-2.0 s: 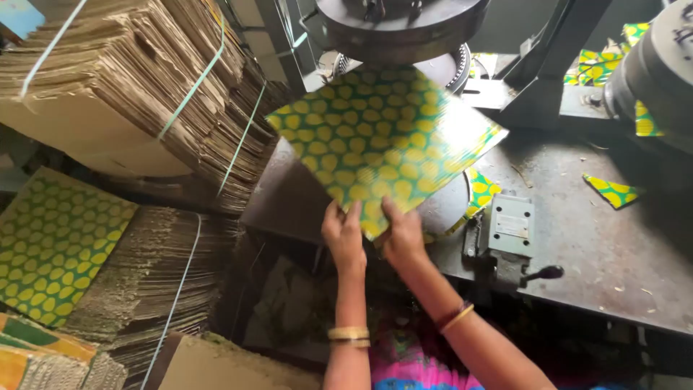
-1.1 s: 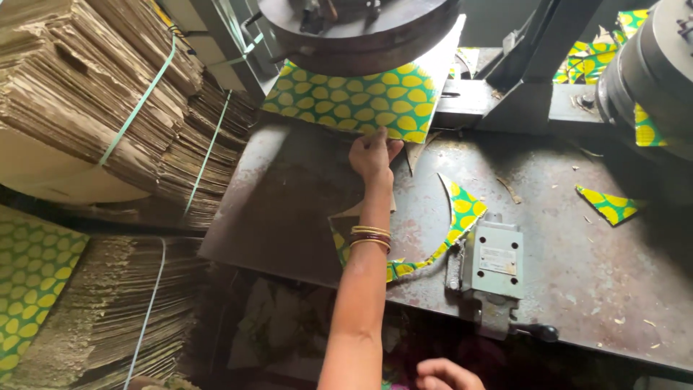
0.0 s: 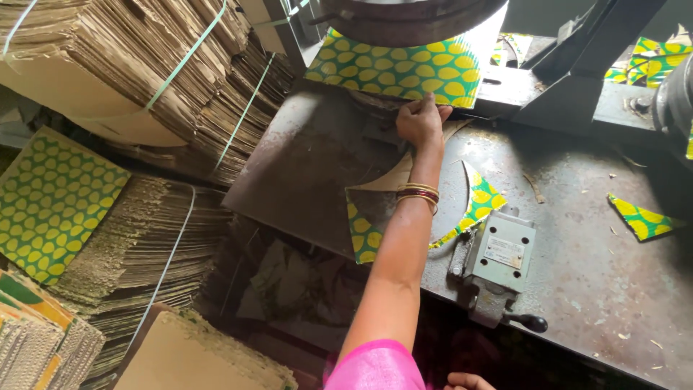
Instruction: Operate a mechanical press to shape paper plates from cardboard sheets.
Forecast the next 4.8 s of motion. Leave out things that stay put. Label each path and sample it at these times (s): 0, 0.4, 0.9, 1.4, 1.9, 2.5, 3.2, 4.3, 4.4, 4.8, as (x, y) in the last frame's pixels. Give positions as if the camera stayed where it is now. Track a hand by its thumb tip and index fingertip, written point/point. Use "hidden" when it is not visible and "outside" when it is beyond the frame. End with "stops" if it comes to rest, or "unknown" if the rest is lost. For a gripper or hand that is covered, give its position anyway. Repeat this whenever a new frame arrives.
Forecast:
green and yellow patterned sheet, formed into a plate: (401, 58) (398, 58) (398, 55) (391, 57) (377, 50) (382, 50) (395, 87) stops
black-knobbed valve lever: (527, 321) (527, 321) (527, 321) (527, 321) (527, 321) (527, 321) (527, 321) (485, 323) (485, 322) (477, 313)
left hand: (430, 90)/(432, 100) (431, 90)/(431, 97) (428, 90)/(435, 113) (348, 186)/(350, 198) (306, 73)/(305, 84) (320, 71)/(320, 76) (523, 386)/(502, 327) outside outside outside

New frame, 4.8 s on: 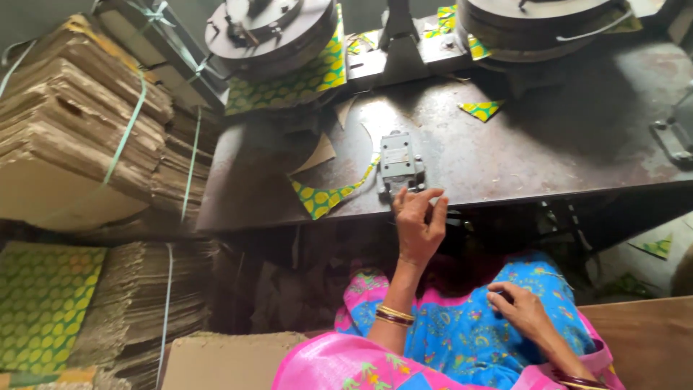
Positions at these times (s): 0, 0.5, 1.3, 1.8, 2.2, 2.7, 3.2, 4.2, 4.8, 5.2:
black-knobbed valve lever: (405, 204) (398, 213) (398, 217) (398, 217) (409, 192) (412, 175) (424, 177) stops
left hand: (443, 198)/(441, 194) (444, 199)/(440, 191) (447, 201)/(443, 190) (447, 203)/(442, 191) (454, 203)/(444, 190) (467, 188)/(453, 177) (496, 299)/(495, 294) (571, 169)/(569, 171) (594, 76)/(594, 78) (616, 57)/(616, 60)
right hand: (491, 296)/(490, 288) (490, 295)/(491, 287) (490, 297)/(491, 287) (490, 299)/(492, 289) (489, 302)/(489, 293) outside outside outside outside outside

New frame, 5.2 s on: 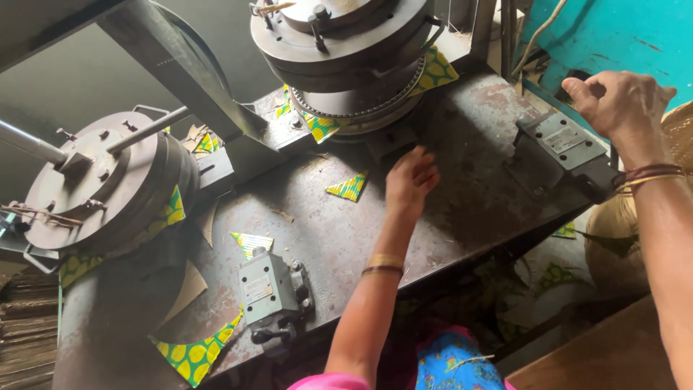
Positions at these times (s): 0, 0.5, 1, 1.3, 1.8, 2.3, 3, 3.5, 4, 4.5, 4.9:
green and yellow paper plate: hidden hidden (389, 95) (385, 84) (516, 254) (595, 377) hidden hidden hidden outside outside
patterned cardboard sheet with brown back: hidden hidden hidden hidden hidden hidden outside outside outside outside (398, 238)
black-knobbed valve lever: (615, 152) (618, 186) hidden hidden hidden hidden hidden hidden hidden hidden (597, 203)
large patterned cardboard offcut: (435, 71) (472, 64) outside hidden hidden hidden hidden hidden hidden hidden hidden
left hand: (417, 148)/(420, 147) (468, 85)/(477, 95) outside (464, 87)/(454, 62) (461, 353)/(477, 345) outside outside outside outside unknown
right hand: (576, 92)/(588, 100) (569, 122)/(578, 123) (586, 121)/(588, 120) (603, 116)/(601, 114) (614, 124)/(611, 124) outside outside/(448, 375) outside outside outside (428, 274)/(438, 264)

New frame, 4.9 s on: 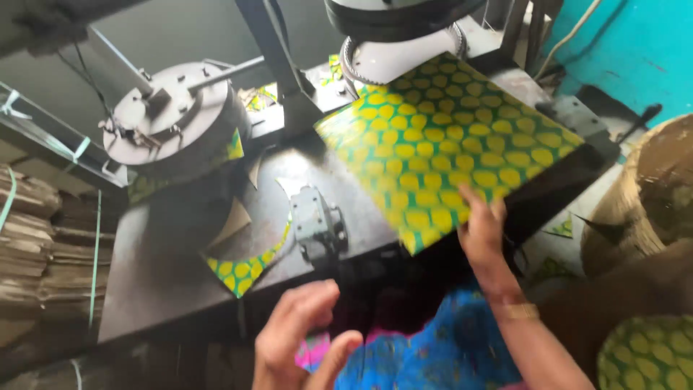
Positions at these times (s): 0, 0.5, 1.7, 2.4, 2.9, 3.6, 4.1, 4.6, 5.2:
patterned cardboard sheet with brown back: (446, 146) (441, 21) (424, 41) (415, 42) (418, 40) (439, 37) (437, 46) (428, 48) (434, 64)
black-knobbed valve lever: (644, 117) hidden hidden hidden hidden hidden (688, 125) (681, 121) (672, 116)
triangular patterned cardboard scrap: (387, 74) (387, 74) (391, 172) (401, 188) stops
right hand: (466, 187)/(476, 182) (441, 66)/(438, 72) (365, 85)/(366, 64) stops

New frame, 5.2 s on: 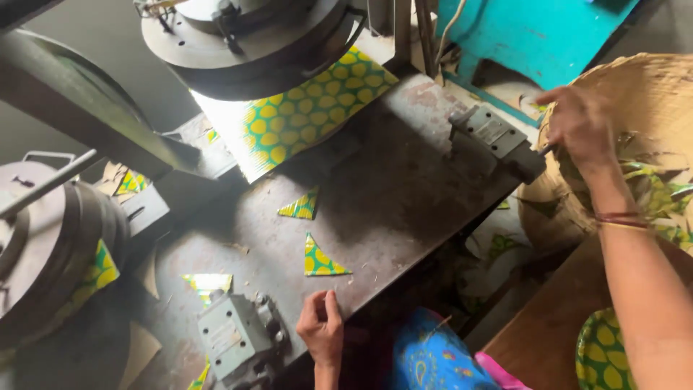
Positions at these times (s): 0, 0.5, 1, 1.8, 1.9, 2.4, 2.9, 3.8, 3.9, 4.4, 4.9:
black-knobbed valve lever: (233, 378) (233, 378) (233, 378) (233, 378) (233, 378) (233, 378) (233, 378) (233, 378) (233, 378) (262, 354) (261, 354)
black-knobbed valve lever: (550, 146) (590, 154) (584, 173) (571, 182) (574, 186) (581, 193) (582, 192) hidden hidden hidden hidden
left hand: (334, 295)/(330, 296) (341, 283)/(335, 287) (337, 287)/(328, 292) outside outside outside outside outside outside outside outside
right hand: (563, 98)/(548, 112) (648, 124)/(618, 134) (641, 137)/(613, 148) (614, 133)/(590, 143) (613, 138)/(591, 149) (622, 145)/(592, 154) (619, 144)/(591, 155) unknown

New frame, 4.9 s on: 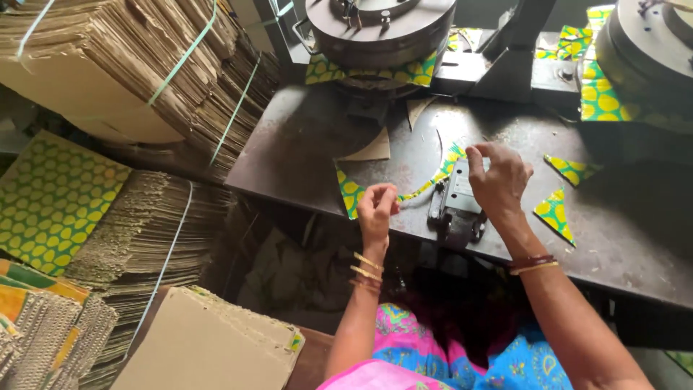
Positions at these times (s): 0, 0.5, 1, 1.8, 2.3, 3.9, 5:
green and yellow patterned sheet, formed into a plate: (371, 74) (371, 74) (371, 74) (375, 47) (380, 46) hidden outside
black-knobbed valve lever: (484, 208) (479, 212) (476, 212) (476, 203) (485, 207) (507, 248) hidden
left hand: (392, 190)/(392, 189) (375, 121)/(377, 122) (384, 106)/(384, 107) (407, 73)/(407, 65) (393, 71)/(395, 66) outside outside

